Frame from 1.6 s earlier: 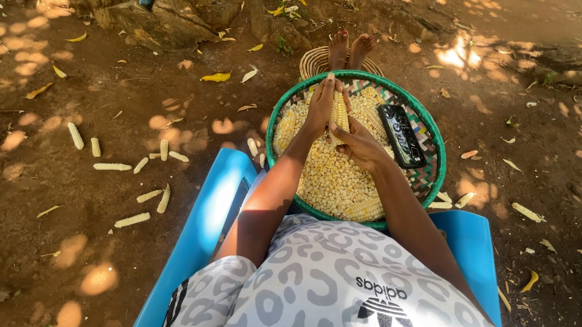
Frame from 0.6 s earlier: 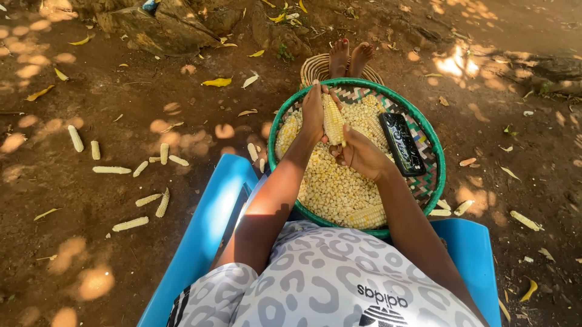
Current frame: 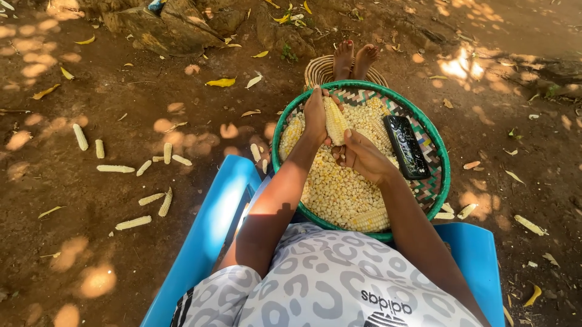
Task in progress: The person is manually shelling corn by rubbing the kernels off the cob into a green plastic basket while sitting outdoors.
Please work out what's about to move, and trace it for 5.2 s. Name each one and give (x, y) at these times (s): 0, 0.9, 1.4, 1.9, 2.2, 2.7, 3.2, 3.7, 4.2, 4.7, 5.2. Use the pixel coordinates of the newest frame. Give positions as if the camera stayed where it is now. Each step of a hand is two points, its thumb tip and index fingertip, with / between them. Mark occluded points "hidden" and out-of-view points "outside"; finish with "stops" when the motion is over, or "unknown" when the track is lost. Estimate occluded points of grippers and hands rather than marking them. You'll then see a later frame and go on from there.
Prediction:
yellow ear of corn: (335, 121) (336, 121) (342, 123) (347, 123) (350, 123) (350, 129) stops
left hand: (316, 88)/(329, 95) (315, 87)/(330, 94) (325, 84)/(339, 95) (333, 85)/(346, 99) (336, 89)/(349, 102) (343, 89)/(354, 105) (343, 90)/(355, 106) stops
right hand: (346, 131)/(334, 134) (331, 143)/(340, 127) (354, 120)/(335, 133) (343, 124)/(358, 131) (339, 131)/(360, 132) (342, 128)/(341, 128) (350, 122)/(336, 129) (359, 117)/(336, 123) (337, 124)/(359, 118) (350, 117)/(346, 121) (342, 122)/(356, 122)

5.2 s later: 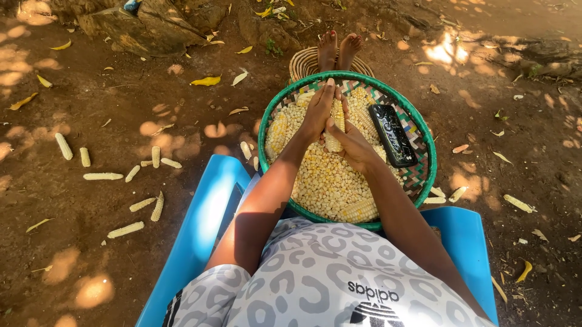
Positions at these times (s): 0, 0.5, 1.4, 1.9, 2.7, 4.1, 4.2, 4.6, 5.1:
yellow ear of corn: (336, 124) (333, 122) (336, 129) (334, 122) (332, 117) (345, 116) (344, 114) (335, 112) (330, 111)
left hand: (330, 84)/(342, 100) (325, 78)/(338, 97) (336, 87)/(347, 104) (326, 81)/(341, 99) (312, 76)/(329, 87) (342, 91)/(340, 94) (339, 88)/(336, 91) (326, 82)/(344, 97) (320, 75)/(315, 85)
right hand: (325, 115)/(342, 114) (323, 112)/(334, 109) (344, 123)/(335, 112) (339, 134)/(332, 115) (341, 113)/(329, 118) (348, 114)/(347, 111) (345, 113)/(336, 109) (325, 132)/(332, 116) (340, 119)/(331, 125)

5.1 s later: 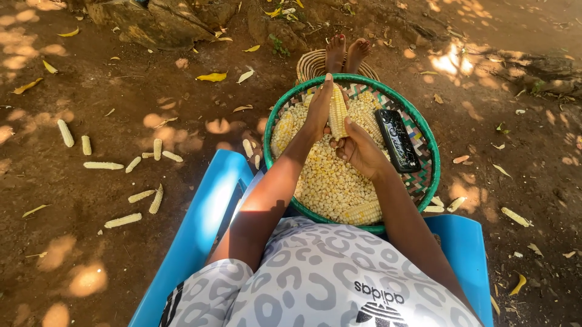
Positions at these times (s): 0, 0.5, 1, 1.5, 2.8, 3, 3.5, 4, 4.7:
yellow ear of corn: (337, 112) (342, 112) (346, 110) (349, 112) (347, 111) (347, 116) (350, 112) (351, 122) (348, 122)
left hand: (330, 75)/(323, 86) (333, 76)/(324, 85) (338, 76)/(329, 83) (347, 75)/(334, 81) (341, 80)/(330, 83) (345, 82)/(333, 83) (345, 81)/(332, 82) (352, 91)/(342, 91) (349, 89)/(342, 90)
right hand: (347, 120)/(337, 126) (334, 137)/(342, 123) (340, 121)/(357, 125) (337, 133)/(351, 123) (333, 131)/(339, 128) (353, 110)/(344, 121) (336, 128)/(344, 126) (345, 120)/(359, 123) (350, 114)/(340, 116)

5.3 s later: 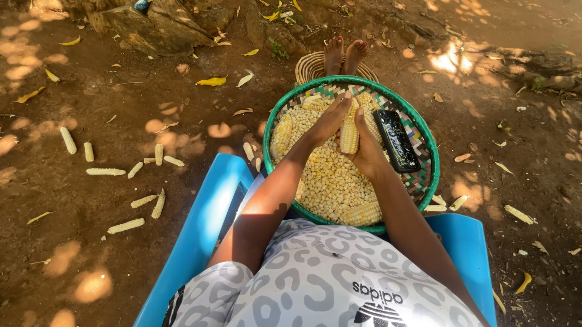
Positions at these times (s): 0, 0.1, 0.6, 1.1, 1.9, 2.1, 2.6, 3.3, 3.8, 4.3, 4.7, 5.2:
left hand: (348, 93)/(344, 94) (350, 90)/(343, 92) (349, 90)/(343, 93) (348, 91)/(342, 93) (346, 90)/(341, 91) (347, 88)/(342, 89) (350, 91)/(344, 92) (349, 90)/(344, 92) (356, 103)/(363, 105) (357, 101)/(363, 107) (352, 93)/(349, 91) (349, 96)/(353, 94)
right hand: (363, 111)/(336, 121) (360, 110)/(338, 121) (346, 116)/(345, 115) (364, 110)/(350, 110) (345, 119)/(340, 113) (355, 113)/(336, 119) (342, 131)/(342, 119) (354, 116)/(340, 118) (359, 124)/(347, 124) (354, 140)/(353, 134) (357, 115)/(346, 114) (356, 119)/(348, 114)

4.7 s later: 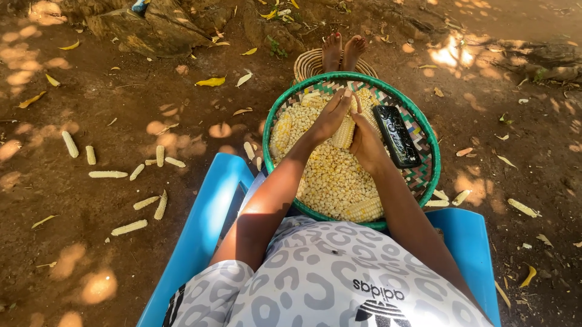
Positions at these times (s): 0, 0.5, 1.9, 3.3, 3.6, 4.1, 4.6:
left hand: (350, 89)/(348, 87) (347, 93)/(352, 91) (347, 93)/(355, 103) (353, 93)/(362, 103) (355, 98)/(362, 102) (352, 98)/(348, 91) (347, 98)/(354, 95)

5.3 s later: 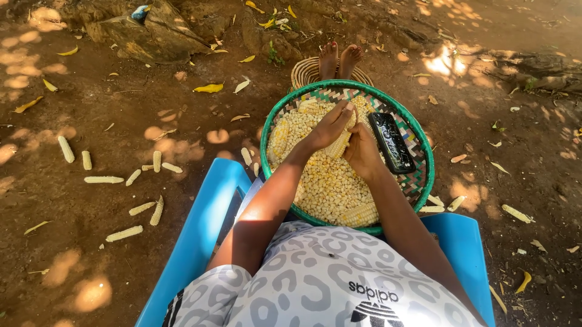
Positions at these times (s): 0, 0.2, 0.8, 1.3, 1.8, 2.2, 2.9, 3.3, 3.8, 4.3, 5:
yellow ear of corn: (342, 134) (341, 134) (341, 135) (338, 131) (334, 118) (344, 110) (332, 111) (330, 110) (330, 112) (336, 113) (334, 115)
left hand: (351, 105)/(354, 103) (347, 102)/(356, 104) (349, 106)/(357, 113) (344, 90)/(349, 90) (319, 85)/(339, 93) (332, 84)/(328, 86) (324, 88)/(330, 94) (325, 83)/(331, 86) (325, 86)/(330, 89) (333, 89)/(332, 86) (332, 88)/(338, 91)
right hand: (353, 129)/(342, 123) (355, 121)/(337, 119) (346, 140)/(344, 135) (346, 116)/(336, 120) (349, 115)/(333, 122) (347, 118)/(350, 115) (334, 128)/(334, 125) (334, 127)/(337, 122) (336, 128)/(332, 122) (335, 125)/(329, 138) (340, 124)/(329, 141)

